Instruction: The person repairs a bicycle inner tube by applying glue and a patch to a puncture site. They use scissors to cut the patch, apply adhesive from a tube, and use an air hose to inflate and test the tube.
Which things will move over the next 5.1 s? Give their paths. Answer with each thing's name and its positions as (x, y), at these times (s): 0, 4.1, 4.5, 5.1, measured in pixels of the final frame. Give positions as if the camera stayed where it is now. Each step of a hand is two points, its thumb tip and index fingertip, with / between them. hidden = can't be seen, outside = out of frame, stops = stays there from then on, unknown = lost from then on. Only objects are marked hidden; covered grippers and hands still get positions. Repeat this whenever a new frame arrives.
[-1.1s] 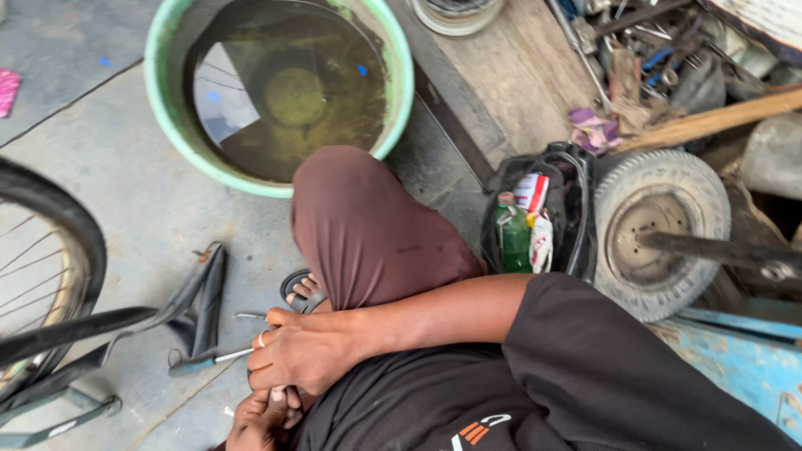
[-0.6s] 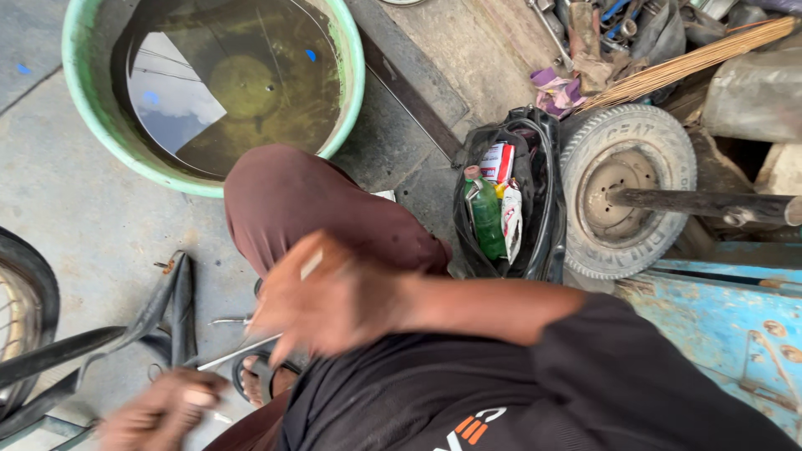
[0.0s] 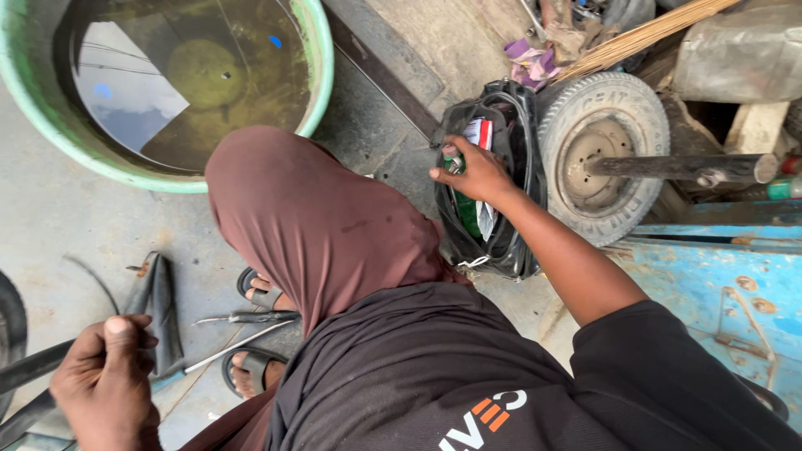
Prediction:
thin black rubber valve tubing: (95, 278) (81, 421) outside hidden
left hand: (120, 313)/(144, 323) (81, 450)/outside (13, 395)/(29, 385) outside

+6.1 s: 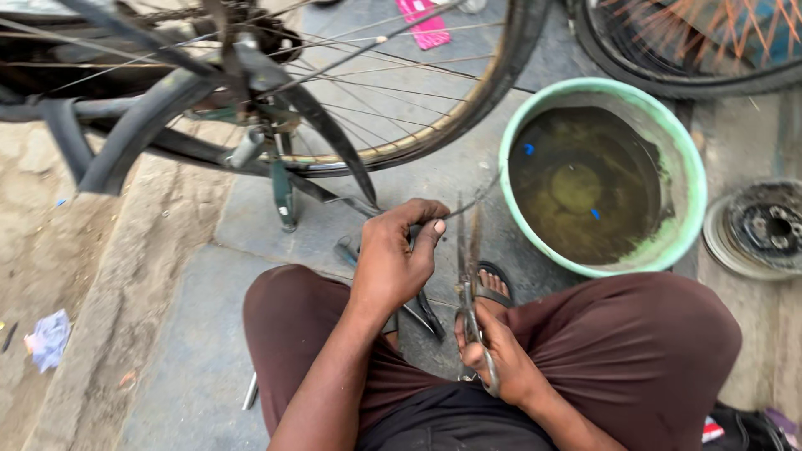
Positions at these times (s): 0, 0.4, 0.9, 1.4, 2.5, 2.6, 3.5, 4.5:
large metal scissors: (467, 291) (502, 271) (535, 277) (575, 280) (561, 283) (570, 279) outside (635, 335)
small metal valve pin: hidden hidden hidden (486, 242) (494, 245) (494, 245) (482, 221) hidden
left hand: (441, 218)/(443, 207) (463, 239)/(466, 230) (484, 244)/(486, 220) (492, 249)/(483, 252) (493, 245)/(496, 244) (495, 242)/(501, 243) (482, 221)/(484, 229) (450, 234)/(449, 237)
right hand: (473, 356)/(457, 333) (470, 335)/(472, 332) (513, 351)/(482, 344) (496, 361)/(483, 346) (499, 348)/(485, 350) (492, 344)/(488, 337) (679, 353)/(678, 353) (549, 351)/(561, 363)

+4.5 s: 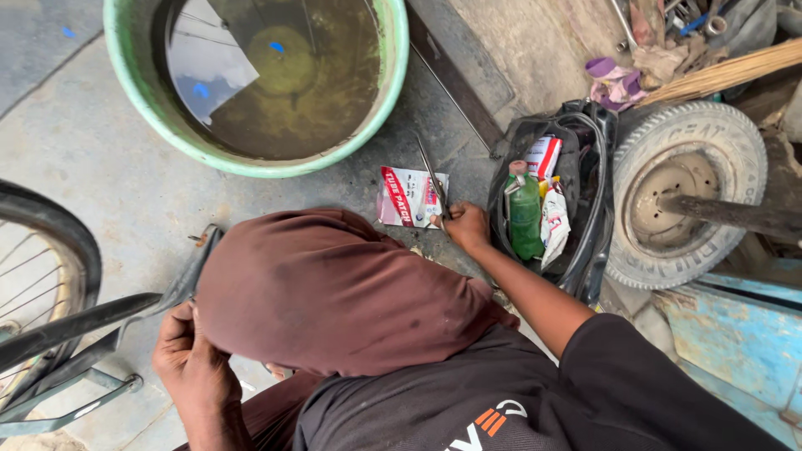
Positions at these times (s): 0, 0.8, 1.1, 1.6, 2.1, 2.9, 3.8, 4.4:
large metal scissors: (436, 185) (402, 205) (402, 205) (402, 205) hidden hidden hidden hidden
black bicycle inner tube: (200, 253) (200, 253) (200, 253) (200, 253) (200, 253) (200, 253) (200, 253) (219, 280)
small metal valve pin: hidden (188, 289) (192, 291) (190, 294) hidden hidden hidden outside
left hand: (201, 308)/(206, 308) (196, 292)/(197, 298) (204, 291)/(206, 293) (203, 294)/(207, 297) (193, 296)/(193, 291) (169, 326)/(177, 311) outside (121, 338)/(136, 337)
right hand: (433, 221)/(451, 215) (540, 240)/(543, 228) (556, 239)/(566, 234) (540, 234)/(548, 226) (544, 220)/(550, 194) (219, 276)/(194, 253) outside outside

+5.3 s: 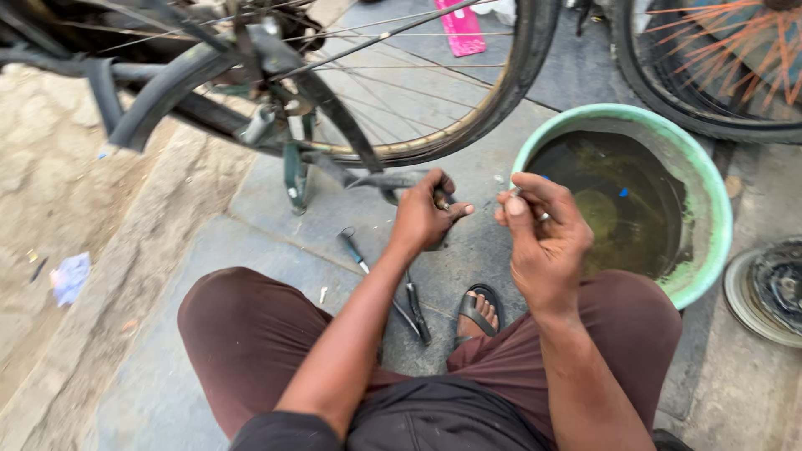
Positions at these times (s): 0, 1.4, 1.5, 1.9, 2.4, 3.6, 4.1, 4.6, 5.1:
black bicycle inner tube: (411, 183) (402, 195) (403, 196) (407, 198) (425, 205) (410, 205) (415, 206) (414, 206) (389, 210)
small metal valve pin: (515, 190) (423, 231) (425, 231) (431, 229) hidden (425, 236) (430, 240) (431, 237) hidden
left hand: (468, 212)/(443, 198) (425, 239)/(419, 233) (425, 241)/(420, 235) (428, 241)/(422, 239) (380, 198)/(419, 205) (425, 241)/(423, 229) (423, 244)/(423, 232) (421, 243)/(420, 232) (420, 238)/(415, 233)
right hand: (512, 200)/(517, 180) (434, 233)/(433, 220) (434, 233)/(433, 222) (437, 233)/(435, 215) (406, 266)/(400, 243) (431, 229)/(442, 220) (442, 236)/(450, 243) (449, 223)/(463, 205) (422, 231)/(441, 234)

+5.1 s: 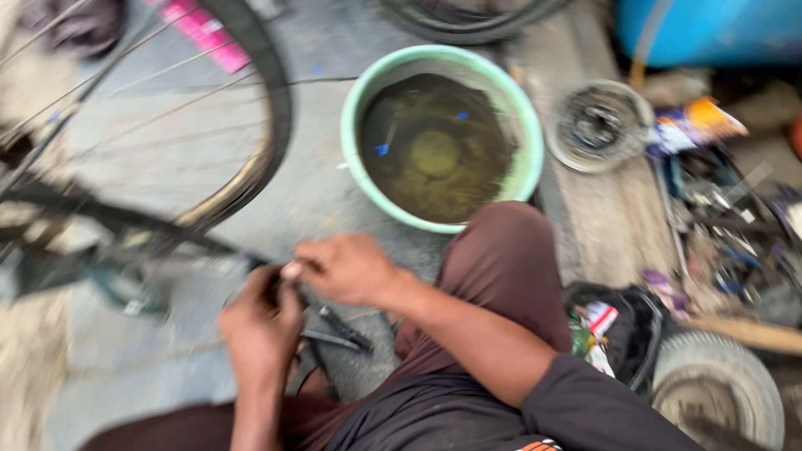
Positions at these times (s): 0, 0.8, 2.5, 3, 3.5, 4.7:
black bicycle inner tube: (251, 263) (254, 263) hidden hidden (188, 360) (230, 320)
yellow air hose with brass nozzle: (648, 44) (648, 44) (648, 44) (648, 44) outside (549, 147)

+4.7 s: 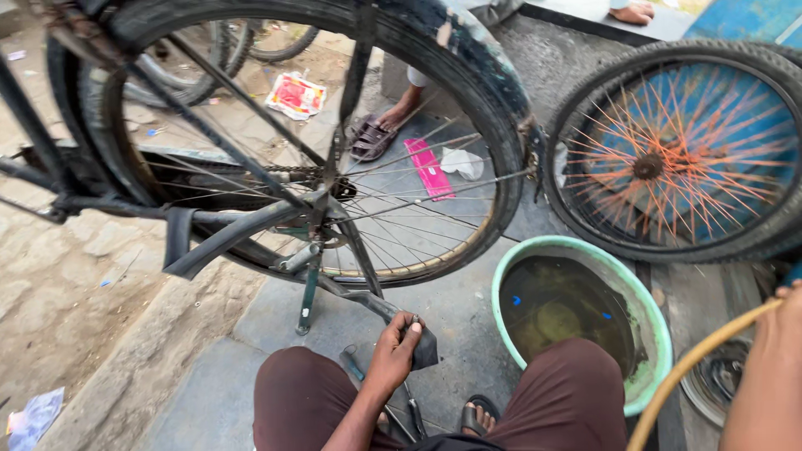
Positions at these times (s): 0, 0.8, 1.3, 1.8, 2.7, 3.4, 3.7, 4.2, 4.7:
black bicycle inner tube: (414, 333) (425, 336) (432, 332) (428, 329) (412, 313) (412, 305) stops
yellow air hose with brass nozzle: (695, 353) (702, 372) (629, 390) (627, 401) (611, 403) (611, 421) stops
left hand: (419, 325)/(422, 328) (427, 325)/(431, 330) (432, 318)/(435, 322) (437, 317)/(436, 329) stops
right hand: (786, 311)/(777, 314) (561, 443)/outside (462, 388)/(453, 352) (462, 316)/(464, 298) (450, 318)/(453, 299) (449, 333)/(448, 294) stops

